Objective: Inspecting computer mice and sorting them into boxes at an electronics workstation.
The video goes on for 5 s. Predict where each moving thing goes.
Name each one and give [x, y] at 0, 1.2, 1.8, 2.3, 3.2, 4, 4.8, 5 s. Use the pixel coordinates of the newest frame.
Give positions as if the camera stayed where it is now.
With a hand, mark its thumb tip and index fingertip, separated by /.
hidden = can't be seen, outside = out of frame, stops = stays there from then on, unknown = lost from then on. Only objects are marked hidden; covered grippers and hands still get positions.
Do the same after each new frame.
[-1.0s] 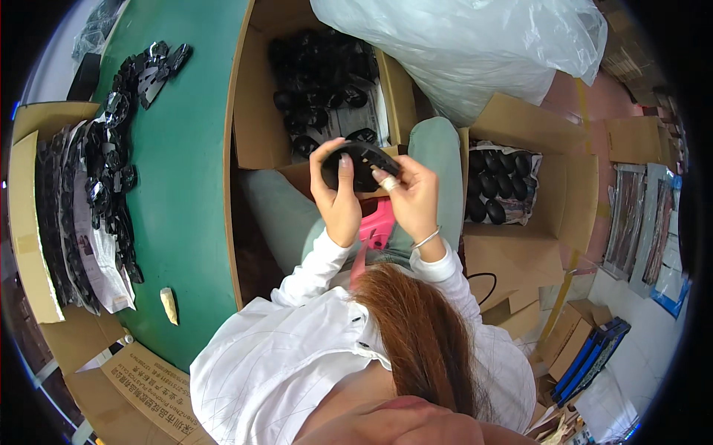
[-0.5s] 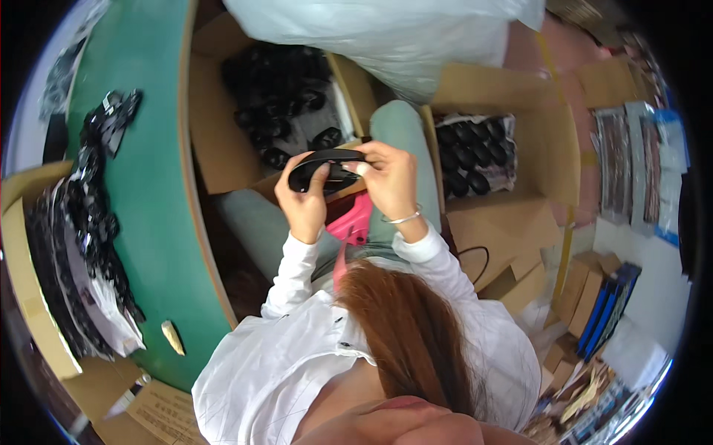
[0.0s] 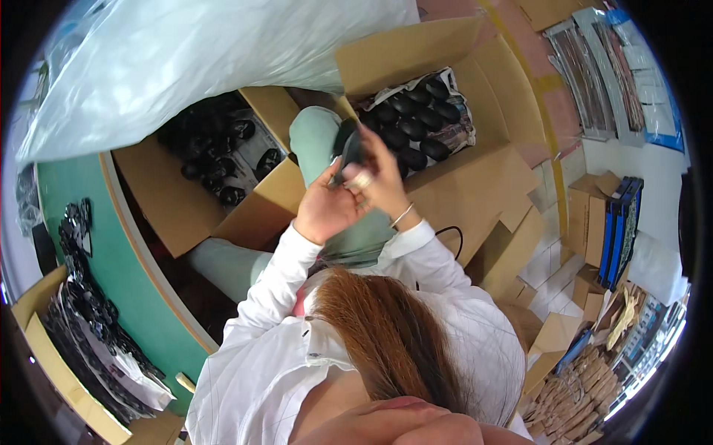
black computer mouse shell: [349, 150] [464, 138] [451, 142] stops
black computer mouse shell: [267, 164] [267, 164] [267, 164] [266, 157] [309, 243] [308, 284] [297, 323] [266, 313]
black mouse button cover: hidden [91, 327] [279, 181] [284, 166] [239, 269] [260, 306] hidden hidden
left hand: [341, 166]/[366, 169] [96, 336]/[98, 340] [228, 177]/[251, 181] [233, 143]/[246, 136] [244, 235]/[276, 225] [277, 266]/[295, 309] [295, 280]/[292, 325] [286, 283]/[281, 332]
right hand: [346, 172]/[354, 130] [446, 144]/[444, 134] [288, 195]/[270, 170] [279, 153]/[276, 147] [246, 245]/[235, 249] [281, 320]/[283, 320] [257, 323]/[253, 328] [252, 332]/[245, 327]

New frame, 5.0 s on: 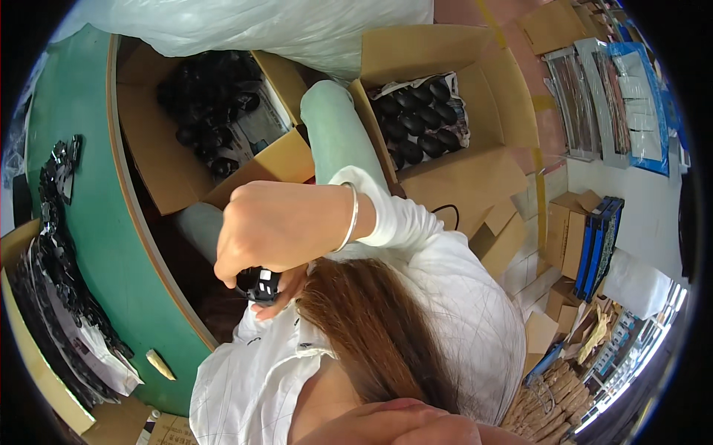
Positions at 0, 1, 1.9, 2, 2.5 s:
black computer mouse shell: [260, 284] [278, 192] [282, 187] [298, 187] [299, 199]
left hand: [293, 241]/[284, 295] [233, 211]/[233, 194] [257, 207]/[229, 193] [271, 217]/[245, 194] [272, 217]/[258, 187]
right hand: [259, 284]/[253, 276] [281, 201]/[270, 186] [289, 233]/[273, 194] [284, 209]/[276, 168] [278, 210]/[273, 195]

